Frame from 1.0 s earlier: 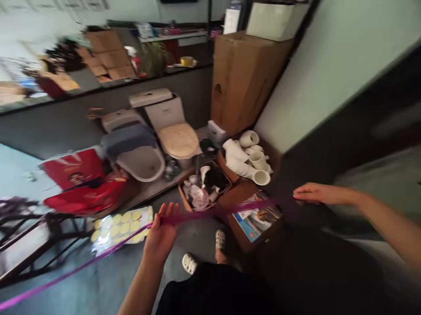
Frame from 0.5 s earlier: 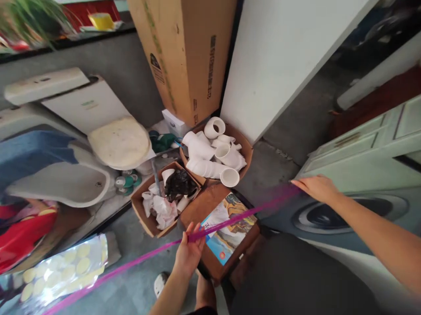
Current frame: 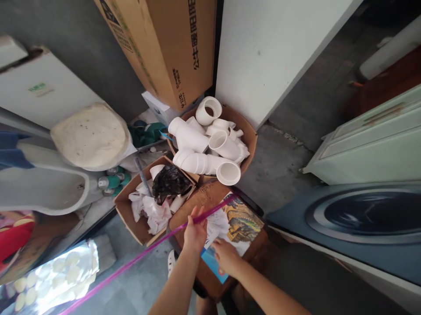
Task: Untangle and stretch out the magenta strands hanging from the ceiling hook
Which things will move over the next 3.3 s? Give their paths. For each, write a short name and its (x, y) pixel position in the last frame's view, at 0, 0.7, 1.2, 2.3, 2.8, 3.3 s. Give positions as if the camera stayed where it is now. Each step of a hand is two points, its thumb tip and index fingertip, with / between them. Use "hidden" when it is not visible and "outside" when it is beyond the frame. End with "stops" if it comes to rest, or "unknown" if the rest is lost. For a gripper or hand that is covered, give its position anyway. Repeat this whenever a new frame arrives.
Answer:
magenta strands: (181, 227) (181, 224) (178, 223) (183, 229) (219, 212) (236, 202)
book with blue, white and gold cover: (229, 234) (231, 238) (232, 240) (241, 248) (245, 246) (251, 244)
left hand: (192, 215)/(194, 205) (191, 212)/(196, 202) (192, 207)/(195, 196) (203, 210)/(208, 200) (266, 172)/(279, 162) (279, 177)/(291, 168)
right hand: (218, 245)/(214, 244) (212, 221)/(207, 215) (215, 224)/(211, 217) (239, 250)/(237, 253) unknown

